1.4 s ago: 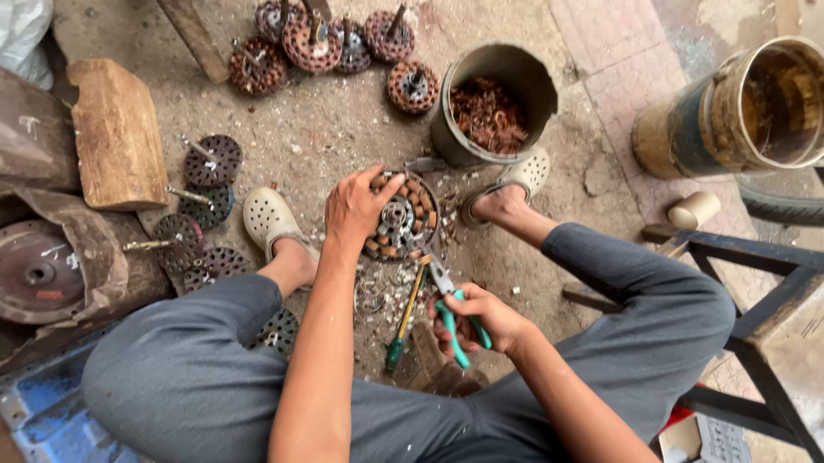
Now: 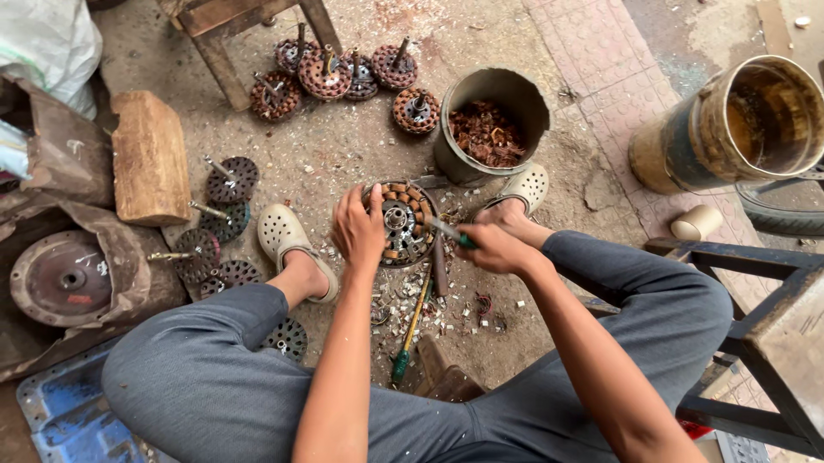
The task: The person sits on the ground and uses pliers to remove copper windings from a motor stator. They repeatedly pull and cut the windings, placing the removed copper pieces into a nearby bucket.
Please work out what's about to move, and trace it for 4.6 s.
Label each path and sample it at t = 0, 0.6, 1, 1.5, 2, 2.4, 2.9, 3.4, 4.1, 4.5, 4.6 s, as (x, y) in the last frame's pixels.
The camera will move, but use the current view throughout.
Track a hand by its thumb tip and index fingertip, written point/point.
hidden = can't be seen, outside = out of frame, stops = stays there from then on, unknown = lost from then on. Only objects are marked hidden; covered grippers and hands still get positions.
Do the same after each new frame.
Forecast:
green-handled pliers: (457, 235) (541, 178) (500, 259) (463, 243) (464, 248) (459, 244) (460, 245) (455, 251) (466, 275) (515, 226) (525, 218)
left hand: (377, 186)/(360, 186) (375, 188)/(363, 191) (379, 180)/(355, 184) (400, 191)/(371, 178) (404, 202)/(383, 181) (405, 201)/(384, 179) (405, 201)/(382, 178) (405, 202)/(381, 179) (405, 202)/(381, 182) stops
right hand: (455, 249)/(456, 241) (523, 181)/(528, 176) (496, 264)/(499, 266) (464, 257)/(464, 242) (464, 258)/(465, 246) (469, 257)/(473, 246) (472, 253)/(484, 251) (454, 261)/(462, 254) (452, 271)/(445, 286) (505, 243)/(504, 216) (512, 232)/(515, 202)

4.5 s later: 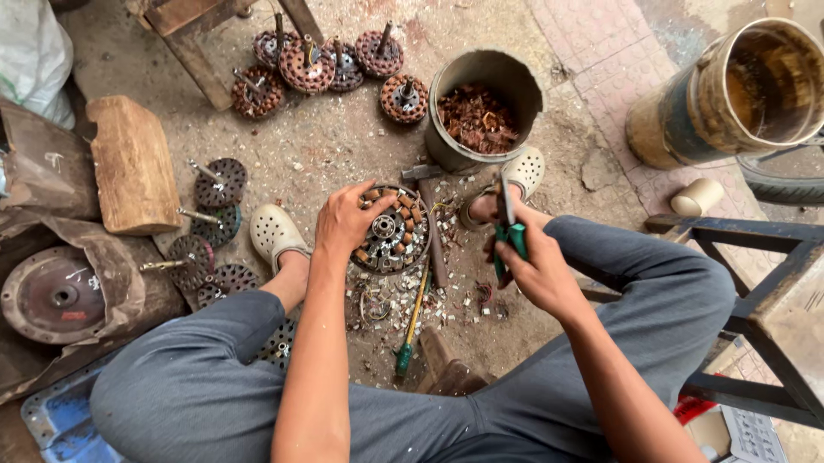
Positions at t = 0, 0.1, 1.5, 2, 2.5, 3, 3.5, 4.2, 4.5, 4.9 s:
green-handled pliers: (509, 226) (519, 218) (448, 252) (446, 256) (543, 168) (458, 260) (444, 250) (426, 245) (410, 261) (415, 265)
round motor stator with copper windings: (386, 228) (387, 230) (379, 232) (376, 230) (378, 230) (369, 232) (371, 231) (375, 230) (371, 236) (373, 242)
left hand: (396, 198)/(373, 183) (396, 200)/(372, 186) (384, 202)/(351, 194) (382, 201)/(351, 188) (384, 198)/(351, 185) (387, 210)/(365, 181) (390, 212)/(367, 184) (386, 207)/(369, 179) (355, 219)/(381, 211) (357, 202)/(335, 196)
right hand: (498, 245)/(497, 216) (505, 234)/(508, 202) (469, 265)/(446, 245) (445, 267)/(445, 260) (526, 170)/(530, 156) (465, 276)/(458, 261) (459, 263)/(455, 254) (446, 262)/(448, 255) (454, 238)/(452, 231) (451, 240)/(451, 231)

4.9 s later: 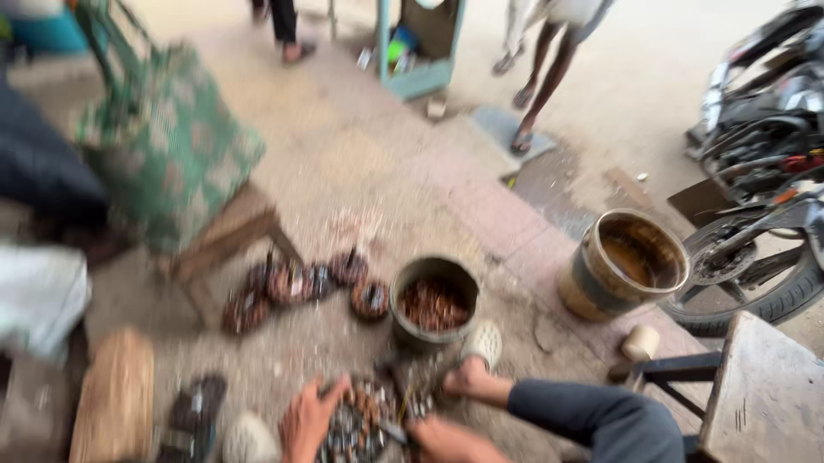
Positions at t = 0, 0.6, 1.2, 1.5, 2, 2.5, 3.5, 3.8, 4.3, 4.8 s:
green-handled pliers: (398, 433) hidden hidden hidden (525, 283) (470, 399) (421, 406) (425, 411) (414, 409) outside
round motor stator with copper windings: (357, 422) (356, 437) (355, 402) (346, 394) (365, 410) (363, 413) (360, 411) (355, 413) (355, 411) (358, 418)
left hand: (337, 383)/(317, 383) (335, 390)/(328, 401) (348, 348)/(340, 352) (346, 362)/(337, 365) (341, 377)/(330, 388) (342, 375)/(338, 387) (348, 371)/(333, 374) (347, 371)/(334, 374) (349, 372)/(334, 374) (355, 374)/(339, 373)
right hand: (426, 400)/(425, 391) (425, 424)/(428, 421) (424, 409)/(419, 389) (420, 402)/(414, 375) (517, 305)/(529, 278) (477, 419)/(457, 390) (454, 407)/(423, 397) (439, 417)/(439, 418) (414, 412)/(414, 402) outside

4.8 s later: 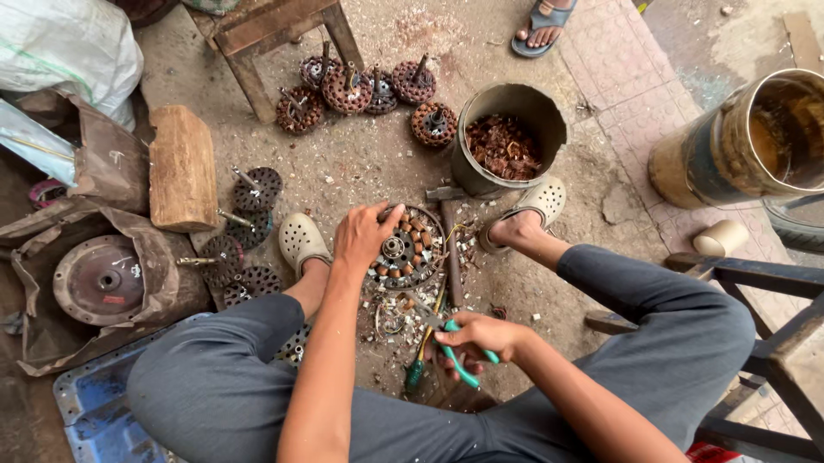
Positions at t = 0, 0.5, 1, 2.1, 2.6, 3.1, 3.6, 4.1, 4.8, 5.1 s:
green-handled pliers: (448, 337) (563, 189) (502, 297) (469, 245) (470, 258) (465, 271) (455, 269) (441, 266) (598, 174) (522, 275)
left hand: (401, 206)/(383, 201) (403, 205)/(385, 200) (403, 205)/(383, 202) (402, 210)/(378, 204) (406, 222)/(388, 200) (407, 219)/(380, 201) (408, 217)/(381, 199) (408, 217)/(383, 201) (410, 215)/(385, 201) (408, 205)/(382, 190)
right hand: (435, 336)/(432, 352) (547, 200)/(561, 174) (503, 315)/(498, 304) (496, 252)/(481, 254) (484, 273)/(467, 251) (477, 281)/(461, 261) (487, 281)/(480, 273) (452, 287)/(457, 274) (566, 175)/(571, 167) (508, 269)/(512, 266)

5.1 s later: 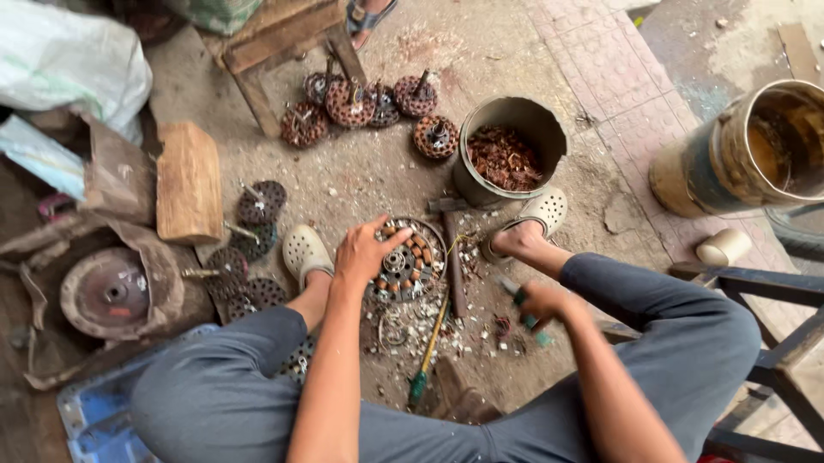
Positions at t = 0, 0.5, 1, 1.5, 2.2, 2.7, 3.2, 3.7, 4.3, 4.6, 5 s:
green-handled pliers: (521, 298) (463, 276) (459, 272) (447, 261) (511, 256) (574, 251) (569, 214) (583, 192) (547, 212) (520, 251) (479, 277)
round motor stator with copper windings: (395, 261) (395, 263) (397, 266) (396, 263) (387, 249) (401, 311) (401, 311) (401, 311) (398, 288) (398, 287) (401, 281)
left hand: (408, 228)/(382, 211) (409, 233)/(381, 217) (409, 237)/(383, 221) (409, 237)/(382, 222) (393, 208)/(368, 194) (358, 194)/(330, 186) (377, 246)/(355, 225) (400, 256)/(381, 222) (396, 293)/(393, 291) (398, 296)/(392, 291) (392, 290)/(392, 284)
right hand: (507, 293)/(511, 289) (466, 296)/(472, 288) (471, 288)/(471, 278) (452, 274)/(459, 269) (457, 256)/(454, 261) (570, 216)/(560, 204) (580, 238)/(572, 200) (585, 214)/(574, 185) (565, 251)/(545, 198) (531, 272)/(496, 242) (500, 294)/(458, 271)

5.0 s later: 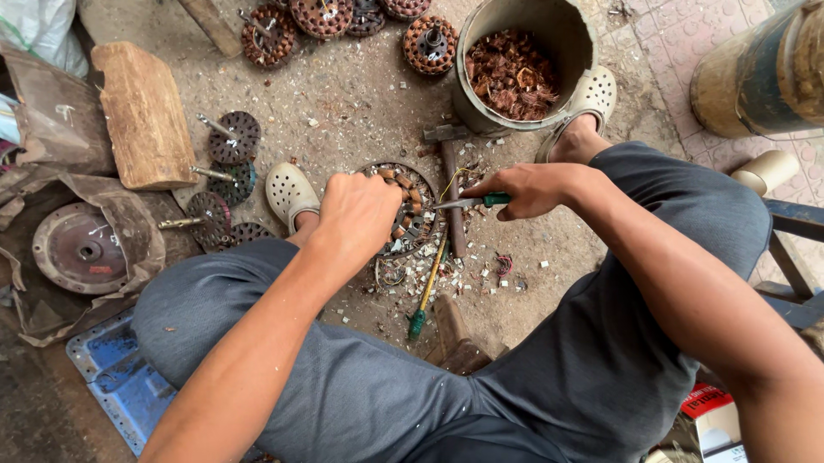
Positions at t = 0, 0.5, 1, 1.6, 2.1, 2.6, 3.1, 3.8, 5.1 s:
green-handled pliers: (479, 201) (463, 203) (567, 102) (604, 89) (478, 195) (467, 198) (454, 189) (471, 223) (532, 137)
left hand: (381, 218)/(381, 212) (389, 216)/(382, 205) (415, 213)/(377, 213) (412, 206)/(385, 198) (360, 190)/(364, 186) (372, 264)/(369, 166) (385, 262)/(370, 160) (374, 264)/(385, 160) (379, 263)/(384, 162)
right hand: (503, 218)/(455, 194) (483, 216)/(449, 196) (576, 133)/(556, 87) (636, 125)/(607, 74) (505, 209)/(459, 188) (487, 202)/(451, 188) (463, 180)/(455, 181) (463, 231)/(470, 231) (549, 161)/(529, 135)

